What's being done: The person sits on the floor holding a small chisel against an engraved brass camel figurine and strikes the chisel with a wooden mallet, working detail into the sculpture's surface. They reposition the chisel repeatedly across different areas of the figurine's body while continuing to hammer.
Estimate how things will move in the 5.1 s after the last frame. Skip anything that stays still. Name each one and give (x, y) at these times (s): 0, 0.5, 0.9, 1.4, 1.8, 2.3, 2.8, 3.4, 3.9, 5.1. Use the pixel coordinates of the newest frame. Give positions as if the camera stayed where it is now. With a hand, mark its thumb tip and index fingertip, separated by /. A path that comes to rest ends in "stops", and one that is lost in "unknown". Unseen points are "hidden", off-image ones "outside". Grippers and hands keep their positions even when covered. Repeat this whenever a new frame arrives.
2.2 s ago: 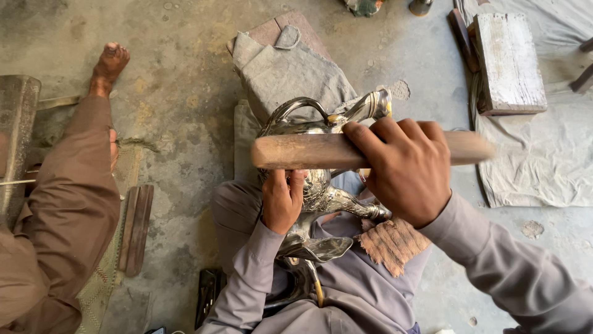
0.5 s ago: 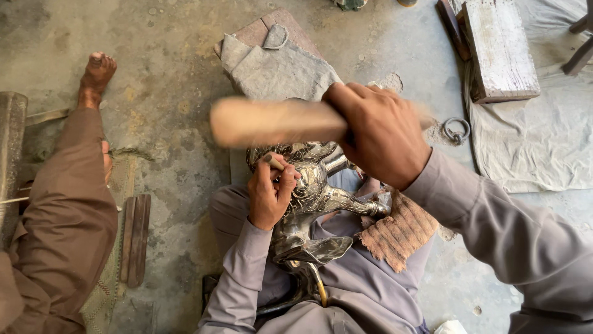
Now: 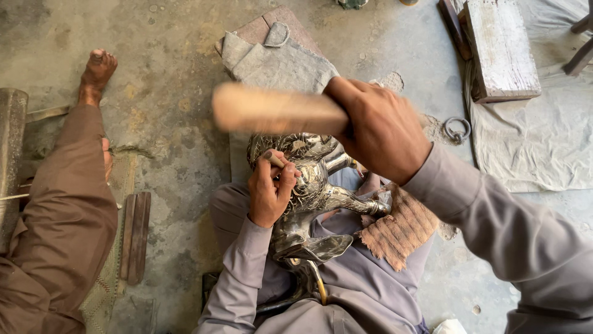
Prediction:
wooden mallet stick: (322, 113) (327, 114) (328, 124) (351, 125) (339, 125) (388, 130) (358, 141) (395, 111) stops
left hand: (297, 155)/(288, 144) (296, 155)/(288, 148) (294, 159)/(287, 149) (296, 157)/(289, 145) (296, 157)/(291, 145) (299, 155)/(293, 151) (298, 158)/(292, 161) (298, 161)/(289, 151) (298, 159)/(291, 158) (299, 158)/(292, 156)
right hand: (340, 125)/(338, 103) (340, 123)/(341, 103) (340, 130)/(333, 110) (347, 119)/(345, 106) (349, 132)/(343, 114) (353, 124)/(362, 119) (364, 139)/(364, 127) (376, 103)/(375, 100) (341, 123)/(355, 114) (342, 122)/(352, 111)

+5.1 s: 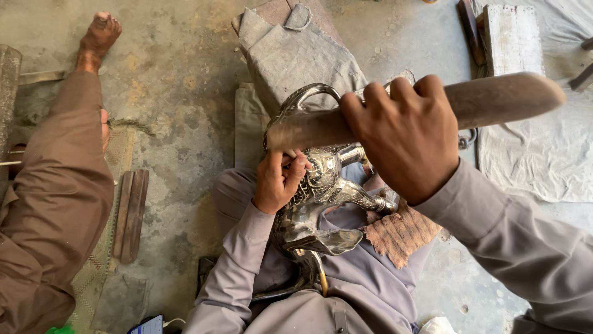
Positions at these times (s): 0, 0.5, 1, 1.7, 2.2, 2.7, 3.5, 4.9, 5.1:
wooden mallet stick: (412, 114) (368, 122) (381, 129) (417, 145) (424, 213) (424, 214) (423, 165) (411, 138) (409, 144)
small chisel: (293, 155) (293, 155) (293, 154) (295, 159) (249, 175) (256, 164) (303, 130) (310, 132) (313, 132)
left hand: (310, 149)/(302, 146) (308, 151)/(300, 151) (307, 154)/(301, 150) (307, 159)/(303, 157) (253, 173)/(252, 164) (275, 169)/(259, 153) (307, 146)/(301, 119) (311, 148)/(312, 123) (311, 148)/(314, 124)
right hand: (359, 116)/(370, 105) (352, 115)/(355, 101) (365, 120)/(363, 106) (383, 132)/(389, 128) (403, 211)/(415, 209) (403, 206)/(407, 207) (407, 187)/(424, 153) (411, 153)/(415, 116) (413, 157)/(415, 123)

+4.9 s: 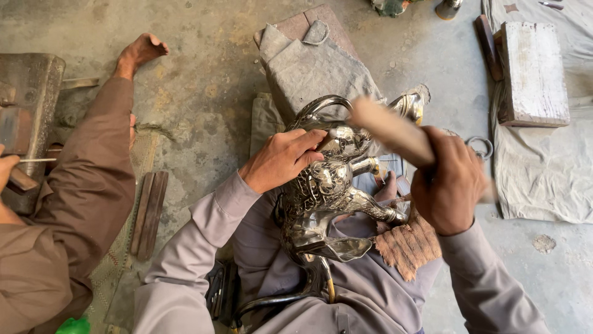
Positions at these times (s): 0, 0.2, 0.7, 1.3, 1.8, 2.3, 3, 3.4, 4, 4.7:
wooden mallet stick: (423, 150) (421, 156) (429, 157) (418, 155) (424, 157) (443, 120) (427, 122) (428, 148) (417, 161) (414, 167)
small chisel: (322, 142) (325, 141) (328, 143) (327, 144) (329, 146) (320, 140) (317, 143) (312, 143) (325, 156) (304, 153)
left hand: (323, 157)/(325, 133) (324, 157)/(327, 134) (323, 158)/(326, 136) (322, 160)/(325, 138) (325, 162)/(332, 139) (322, 158)/(321, 136) (318, 158)/(318, 137) (315, 156)/(314, 139) (315, 164)/(324, 146) (310, 161)/(306, 148)
right hand: (423, 165)/(427, 129) (425, 169)/(427, 135) (429, 175)/(428, 141) (424, 165)/(423, 137) (427, 171)/(431, 143) (425, 148)/(433, 115) (419, 144)/(418, 114) (426, 154)/(419, 127) (417, 165)/(422, 144) (412, 169)/(408, 149)

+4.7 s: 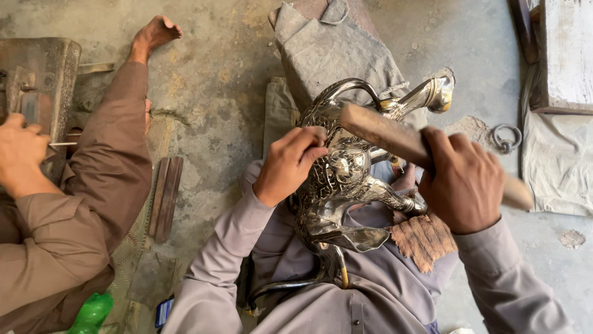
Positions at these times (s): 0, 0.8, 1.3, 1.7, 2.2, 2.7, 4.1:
wooden mallet stick: (435, 156) (468, 229) (469, 235) (472, 238) (468, 239) (476, 193) (414, 166)
small chisel: (320, 140) (276, 183) (285, 195) (272, 191) (299, 176) (364, 157) (364, 159)
left hand: (325, 148)/(321, 134) (290, 187)/(283, 177) (298, 201)/(292, 191) (285, 197)/(278, 188) (312, 181)/(303, 170) (367, 172)/(370, 145) (365, 171)/(369, 150)
right hand: (432, 158)/(430, 136) (444, 221)/(449, 219) (446, 223)/(449, 220) (448, 228)/(451, 225) (445, 232)/(446, 229) (439, 216)/(457, 201) (421, 181)/(433, 163)

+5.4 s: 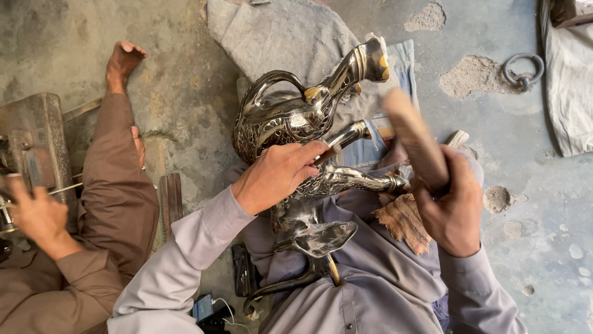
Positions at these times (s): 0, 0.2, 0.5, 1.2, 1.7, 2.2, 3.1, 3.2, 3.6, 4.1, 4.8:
wooden mallet stick: (429, 162) (423, 158) (419, 163) (422, 159) (417, 166) (442, 165) (430, 183) (421, 183) (423, 187) (405, 194) (429, 169)
small chisel: (328, 154) (325, 153) (326, 153) (334, 150) (337, 151) (339, 151) (341, 156) (340, 157) (343, 157) (344, 159) (319, 147)
left hand: (317, 173)/(325, 146) (318, 169)/(324, 142) (320, 167)/(325, 143) (321, 166)/(332, 140) (321, 167)/(332, 142) (322, 168)/(335, 142) (323, 171)/(340, 145) (321, 171)/(341, 145) (322, 171)/(342, 149) (322, 170)/(346, 150) (316, 165)/(318, 139)
right hand: (413, 179)/(432, 149) (414, 176)/(424, 147) (417, 175)/(426, 143) (420, 177)/(424, 150) (417, 182)/(430, 153) (412, 194)/(428, 164) (415, 207)/(424, 178) (415, 209)/(428, 178) (408, 212)/(428, 184) (408, 218)/(425, 190) (430, 190)/(440, 160)

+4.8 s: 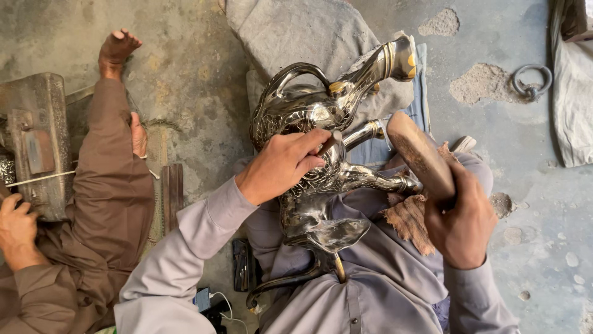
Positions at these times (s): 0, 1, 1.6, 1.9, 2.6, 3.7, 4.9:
wooden mallet stick: (435, 172) (424, 134) (425, 93) (362, 99) (442, 84) (367, 104) (432, 93)
small chisel: (329, 144) (283, 152) (302, 150) (300, 150) (313, 147) stops
left hand: (325, 163)/(328, 136) (294, 158)/(280, 135) (315, 151)/(303, 142) (314, 151)/(303, 143) (324, 149)/(314, 148) (327, 146)/(318, 143) (326, 147)/(316, 150)
right hand: (436, 193)/(447, 164) (433, 143)/(426, 116) (426, 101)/(410, 70) (386, 106)/(370, 77) (417, 83)/(387, 69) (402, 97)/(382, 75) (397, 93)/(387, 81)

